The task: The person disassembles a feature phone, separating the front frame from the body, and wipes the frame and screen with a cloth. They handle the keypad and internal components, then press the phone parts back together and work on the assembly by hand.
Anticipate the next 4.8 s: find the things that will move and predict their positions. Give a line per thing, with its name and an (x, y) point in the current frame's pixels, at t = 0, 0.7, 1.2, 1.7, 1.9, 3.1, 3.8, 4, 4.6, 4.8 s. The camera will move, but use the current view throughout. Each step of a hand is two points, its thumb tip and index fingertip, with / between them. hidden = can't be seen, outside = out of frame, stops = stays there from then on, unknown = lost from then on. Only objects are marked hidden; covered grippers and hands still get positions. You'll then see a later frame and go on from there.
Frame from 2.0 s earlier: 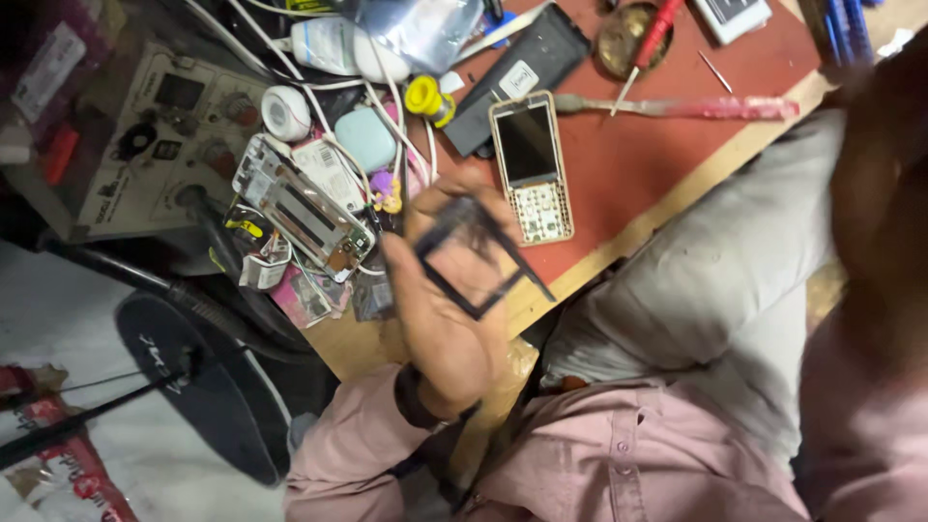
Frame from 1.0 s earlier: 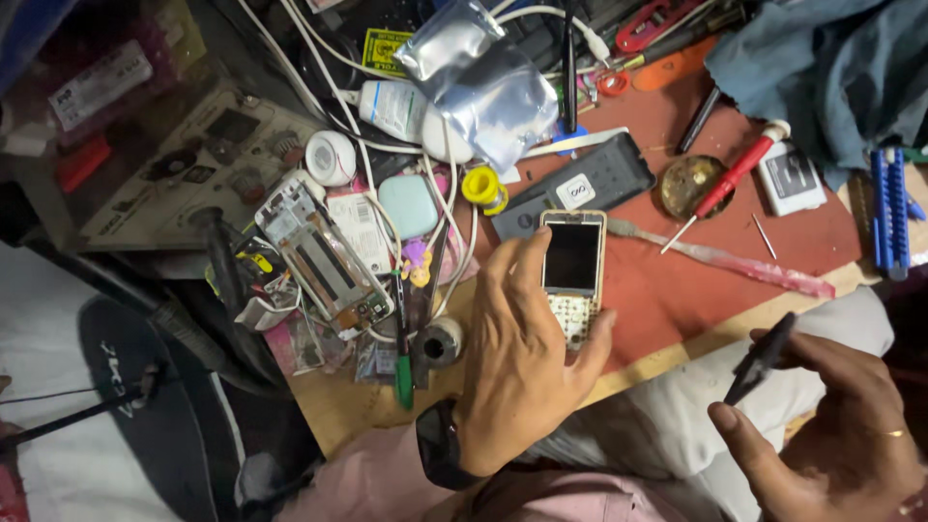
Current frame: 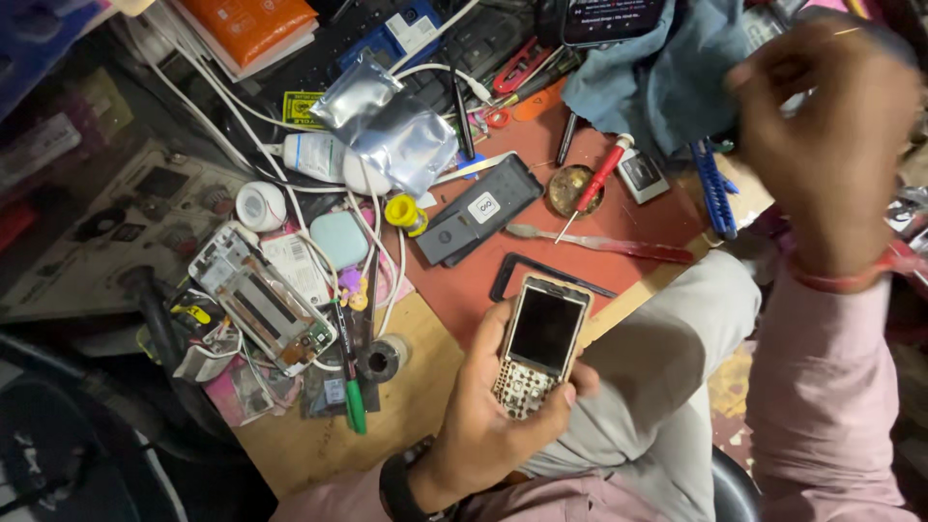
gold feature phone body: (539, 348) (574, 392) (596, 419) (572, 430) (563, 415) (583, 412) (590, 412) (596, 403) (594, 419) (591, 417)
blue wiping cloth: (699, 73) (699, 485) (728, 496) (644, 447) (641, 433) (611, 442) (609, 441) (602, 432) (620, 412) (639, 392)
left hand: (568, 389)/(556, 309) (612, 438)/(590, 358) (625, 454)/(608, 384) (594, 452)/(581, 398) (588, 437)/(572, 380) (563, 467)/(592, 356) (563, 467)/(607, 369) (583, 459)/(609, 361) (582, 454)/(598, 348) (587, 448)/(604, 355)
right hand: (752, 87)/(768, 74) (817, 435)/(786, 448) (810, 428)/(780, 458) (677, 463)/(664, 436) (684, 454)/(660, 402) (631, 481)/(609, 460) (625, 482)/(609, 458) (622, 480)/(597, 451) (633, 446)/(619, 422) (665, 414)/(620, 391)

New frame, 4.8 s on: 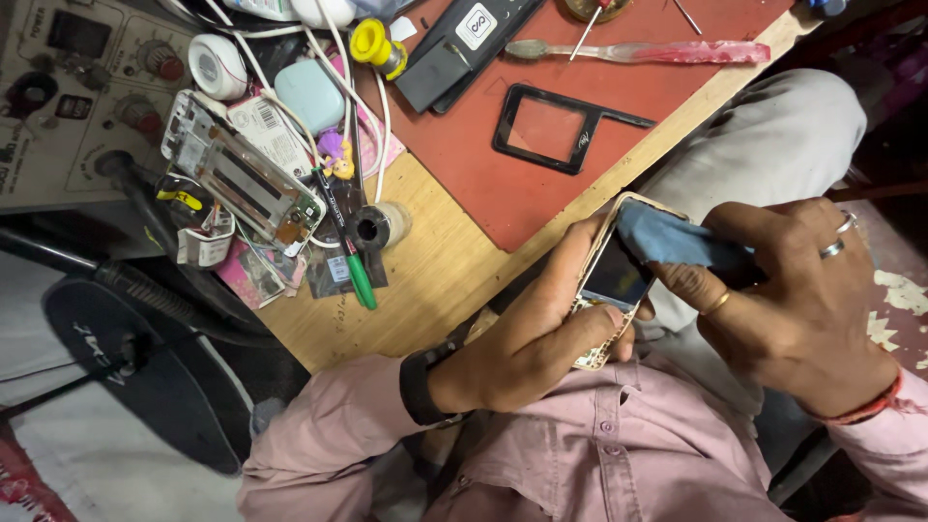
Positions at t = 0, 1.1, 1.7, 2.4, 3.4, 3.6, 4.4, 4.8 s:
gold feature phone body: (616, 280) (614, 290) (613, 283) (611, 290) (604, 293) (618, 290) (602, 298) (598, 297)
blue wiping cloth: (676, 242) (661, 254) (654, 321) (654, 332) (678, 289) (623, 321) (638, 280) (634, 271)
left hand: (611, 314)/(638, 210) (605, 332)/(632, 215) (603, 344)/(628, 226) (587, 287)/(630, 231) (604, 317)/(619, 222) (596, 337)/(624, 247) (597, 327)/(618, 222) (593, 328)/(614, 228)
right hand: (714, 276)/(656, 251) (666, 291)/(655, 278) (680, 351)/(674, 331) (674, 363)/(673, 346) (678, 333)/(671, 314) (641, 355)/(640, 325) (645, 326)/(638, 309) (650, 321)/(631, 295)

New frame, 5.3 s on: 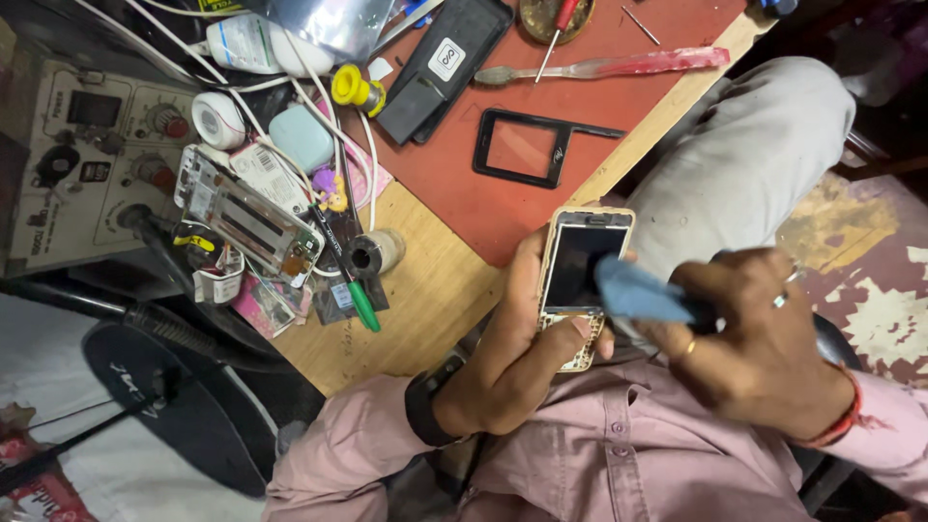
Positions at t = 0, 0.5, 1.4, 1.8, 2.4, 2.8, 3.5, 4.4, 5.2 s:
gold feature phone body: (581, 287) (599, 309) (640, 321) (474, 265) (465, 236) (476, 262) (483, 266) (485, 273) (476, 280)
black phone front frame with clear window: (525, 148) (525, 148) (525, 148) (525, 148) (548, 176) (618, 253) (618, 265) (631, 283) (599, 260)
blue wiping cloth: (644, 294) (639, 277) (615, 155) (603, 95) (625, 127) (686, 216) (685, 239) (703, 285) (704, 240)
left hand: (581, 318)/(595, 224) (580, 371)/(608, 241) (647, 378)/(669, 267) (532, 251)/(510, 218) (516, 195)/(510, 170) (554, 242)/(560, 227) (563, 251)/(567, 236) (570, 261)/(572, 247) (552, 259)/(560, 241)

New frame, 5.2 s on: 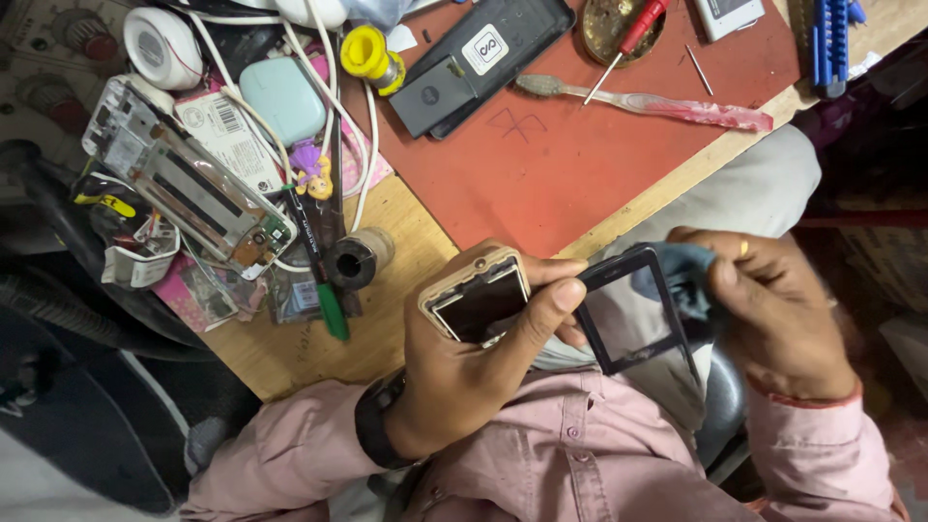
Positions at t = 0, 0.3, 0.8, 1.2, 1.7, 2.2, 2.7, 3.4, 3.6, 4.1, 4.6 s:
gold feature phone body: (478, 302) (482, 303) (489, 314) (492, 311) (498, 312) (497, 315) (491, 330) (488, 322) (488, 327) (484, 334) (485, 341)
black phone front frame with clear window: (629, 310) (630, 310) (629, 326) (627, 337) (617, 332) (611, 331) (617, 344) (617, 340) (614, 345) (617, 349) (625, 357)
blue wiping cloth: (682, 281) (628, 311) (632, 329) (630, 346) (630, 348) (658, 406) (662, 406) (657, 407) (652, 411) stops
left hand: (567, 294)/(574, 275) (572, 291)/(572, 275) (580, 305)/(581, 282) (582, 306)/(584, 285) (583, 296)/(579, 279) (583, 294)/(578, 278) (585, 311)/(579, 293) (584, 307)/(579, 293) (585, 313)/(577, 297) (586, 318)/(578, 303) (589, 329)/(581, 313)
right hand: (722, 265)/(675, 264) (699, 306)/(619, 270) (689, 321)/(641, 313) (679, 341)/(640, 326) (665, 332)/(647, 327) (660, 332)/(589, 347) (681, 340)/(597, 358) (685, 338)/(595, 366) (675, 338)/(591, 363) (681, 340)/(599, 369) (690, 347)/(598, 348)

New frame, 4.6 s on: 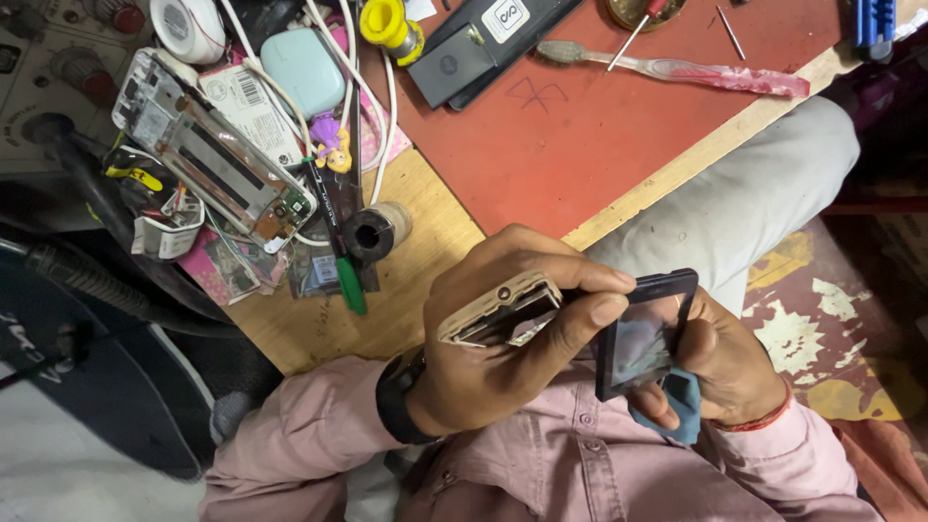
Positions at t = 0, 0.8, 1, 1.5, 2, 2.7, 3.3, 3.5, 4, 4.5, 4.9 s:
gold feature phone body: (502, 313) (497, 287) (482, 287) (504, 287) (503, 289) (502, 297) (502, 292) (503, 292) (498, 290) (487, 285) (505, 264)
black phone front frame with clear window: (645, 335) (660, 302) (656, 285) (667, 282) (662, 284) (656, 289) (643, 287) (641, 291) (660, 302) (649, 283) (641, 265)
blue wiping cloth: (673, 400) (701, 342) (694, 336) (656, 331) (655, 336) (641, 354) (626, 370) (627, 380) (658, 354) (768, 324) (683, 294)
left hand: (608, 302)/(601, 286) (603, 295)/(602, 253) (587, 284)/(578, 246) (603, 288)/(587, 256) (604, 284)/(587, 253) (600, 299)/(589, 261) (596, 294)/(587, 256) (597, 296)/(591, 256) (597, 292)/(591, 258) (582, 279)/(576, 245) (581, 250)/(580, 230)
right hand: (714, 329)/(618, 331) (747, 379)/(683, 306) (722, 410)/(683, 326) (712, 348)/(661, 318) (697, 339)/(653, 307) (692, 345)/(634, 290) (662, 345)/(618, 307) (658, 347)/(623, 340) (680, 367)/(648, 317) (693, 361)/(739, 325) (594, 389)/(635, 334)

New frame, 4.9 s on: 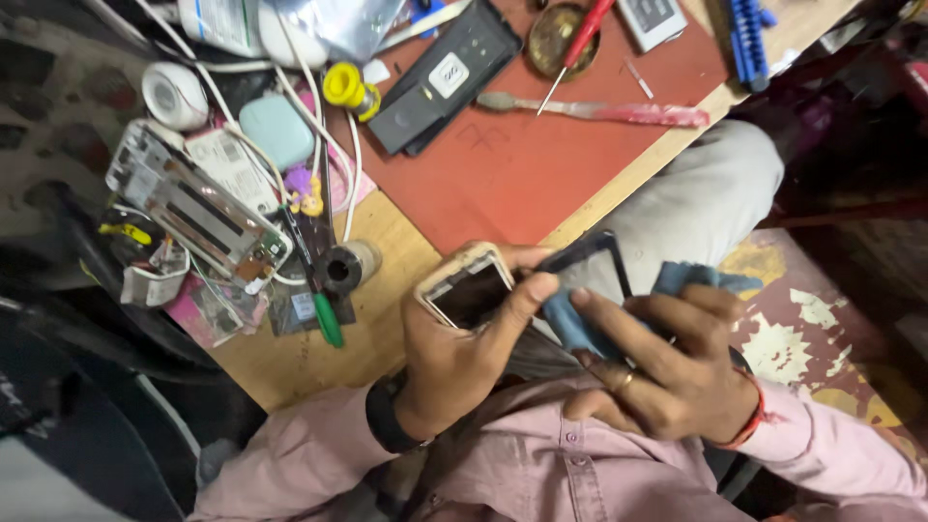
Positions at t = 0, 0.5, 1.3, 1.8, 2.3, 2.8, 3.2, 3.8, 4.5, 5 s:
gold feature phone body: (468, 290) (470, 274) (495, 251) (493, 248) (492, 255) (529, 267) (556, 279) (554, 314) (539, 330) (605, 284)
black phone front frame with clear window: (590, 281) (583, 268) (567, 230) (490, 238) (483, 241) (525, 256) (557, 288) (545, 300) (543, 311) (616, 263)
blue wiping cloth: (638, 307) outside outside stops
left hand: (535, 272)/(535, 254) (534, 252)/(539, 233) (419, 199)/(518, 163) (402, 220)/(506, 158) (440, 229)/(519, 176) (507, 256)/(548, 211) (547, 294)/(550, 251) (531, 256)/(546, 205) (547, 351)/(593, 257) (569, 345)/(565, 267)
right hand: (566, 405)/(599, 349) outside (541, 288)/(596, 193) (480, 294)/(527, 213) (491, 305)/(520, 227) (554, 272)/(569, 242) (573, 291)/(606, 237) (587, 292)/(581, 251) (588, 327)/(569, 297) (655, 290)/(676, 239)

